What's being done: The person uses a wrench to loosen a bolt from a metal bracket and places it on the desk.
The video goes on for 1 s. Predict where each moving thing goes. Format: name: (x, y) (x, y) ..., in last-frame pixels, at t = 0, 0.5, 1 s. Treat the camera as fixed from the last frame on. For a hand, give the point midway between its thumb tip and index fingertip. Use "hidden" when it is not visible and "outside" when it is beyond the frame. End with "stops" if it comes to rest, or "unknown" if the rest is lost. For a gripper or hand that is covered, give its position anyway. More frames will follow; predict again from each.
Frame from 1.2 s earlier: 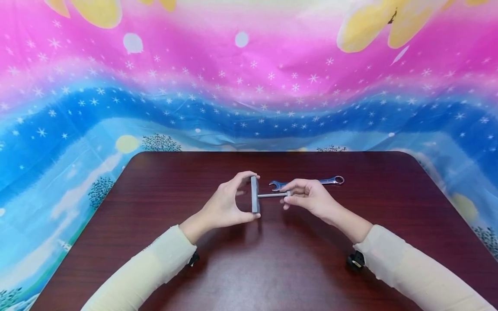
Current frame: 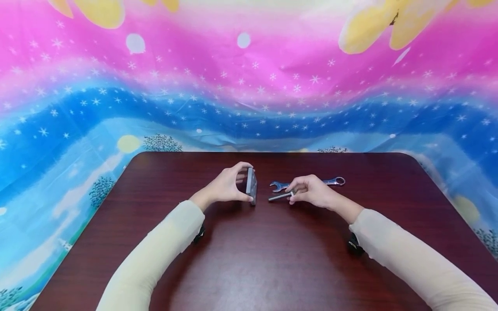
left hand: (255, 183) (254, 178) (243, 181)

